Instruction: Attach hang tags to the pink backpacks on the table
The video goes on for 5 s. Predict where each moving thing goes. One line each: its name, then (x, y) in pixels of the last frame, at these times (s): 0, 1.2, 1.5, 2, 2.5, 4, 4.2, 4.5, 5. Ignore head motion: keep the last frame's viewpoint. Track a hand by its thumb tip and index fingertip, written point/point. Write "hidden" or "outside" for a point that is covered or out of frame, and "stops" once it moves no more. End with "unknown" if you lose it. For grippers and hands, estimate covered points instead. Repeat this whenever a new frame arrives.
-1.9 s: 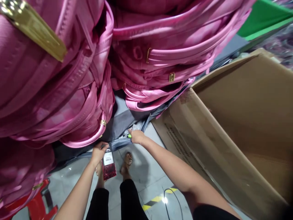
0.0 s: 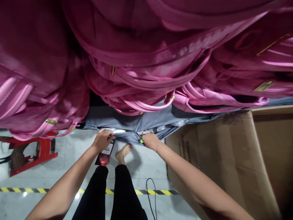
black and red hang tag set: (105, 153) hidden hidden (57, 163) (20, 167) (11, 157) stops
green-handled tool: (142, 141) (114, 133) (116, 132) (115, 127) (57, 141) hidden (60, 127) (60, 129) (58, 136)
left hand: (113, 137)/(113, 135) (111, 142)/(111, 141) (111, 141)/(112, 141) (59, 155)/(62, 155) (25, 152)/(27, 155) (25, 140)/(31, 136) (27, 140)/(33, 136) stops
right hand: (144, 140)/(142, 140) (115, 136)/(115, 135) (116, 138)/(115, 137) (117, 127)/(115, 126) (62, 137)/(56, 130) unknown

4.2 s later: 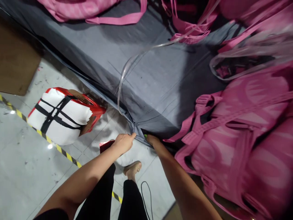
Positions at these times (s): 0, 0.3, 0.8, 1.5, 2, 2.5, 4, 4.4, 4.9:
black and red hang tag set: (107, 146) (107, 147) (106, 147) (105, 147) (93, 112) (81, 153) outside outside outside
green-handled tool: (146, 136) (146, 139) (154, 155) (154, 145) (153, 150) hidden outside outside outside
left hand: (130, 141)/(133, 138) (130, 141)/(133, 138) (131, 141)/(133, 138) (131, 142)/(133, 138) (110, 109)/(112, 99) (89, 143)/(90, 142) outside outside outside
right hand: (145, 138)/(145, 140) (148, 141)/(146, 140) (156, 156)/(151, 147) (154, 147)/(154, 145) (153, 151)/(153, 144) unknown

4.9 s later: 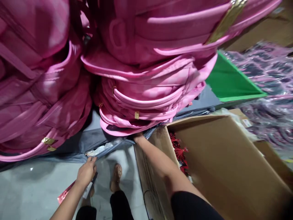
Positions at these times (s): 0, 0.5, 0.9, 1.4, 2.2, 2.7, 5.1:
black and red hang tag set: (78, 191) (79, 190) outside hidden hidden hidden hidden
green-handled tool: (142, 156) (156, 166) (177, 181) hidden hidden hidden hidden
left hand: (94, 166)/(97, 158) (92, 166)/(95, 153) (113, 184)/(116, 167) unknown

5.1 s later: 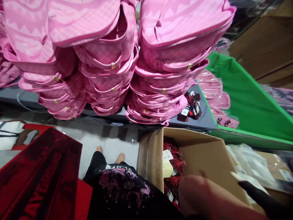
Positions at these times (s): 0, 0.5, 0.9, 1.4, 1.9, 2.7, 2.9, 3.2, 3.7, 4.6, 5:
black and red hang tag set: hidden (117, 133) (133, 127) (163, 122) (172, 131) (166, 130) (160, 122) (155, 119) (154, 120) (152, 124) (154, 123)
green-handled tool: hidden hidden hidden (201, 132) (227, 142) (216, 141) (196, 128) (183, 121) (181, 121) stops

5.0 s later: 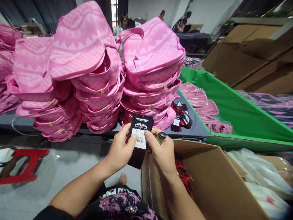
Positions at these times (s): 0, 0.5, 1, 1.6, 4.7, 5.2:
black and red hang tag set: (140, 139) (139, 138) (138, 138) (127, 146) hidden hidden
green-handled tool: (161, 137) (160, 137) (158, 137) (147, 145) hidden (142, 126)
left hand: (137, 135)/(138, 124) (138, 134)/(139, 124) (135, 134)/(136, 123) (131, 135)/(130, 127) unknown
right hand: (146, 131)/(145, 135) (146, 131)/(145, 134) (144, 131)/(144, 135) (135, 139)/(135, 141) unknown

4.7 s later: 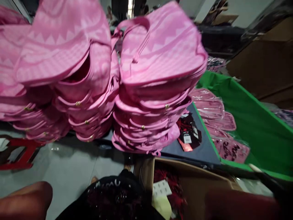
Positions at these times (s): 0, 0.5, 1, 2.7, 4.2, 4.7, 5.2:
green-handled tool: hidden (114, 200) (107, 198) hidden (176, 144) stops
thin-framed eyeglasses: hidden (58, 145) (92, 200) hidden hidden hidden hidden
black and red hang tag with red string: hidden hidden hidden hidden hidden (196, 132) (152, 146)

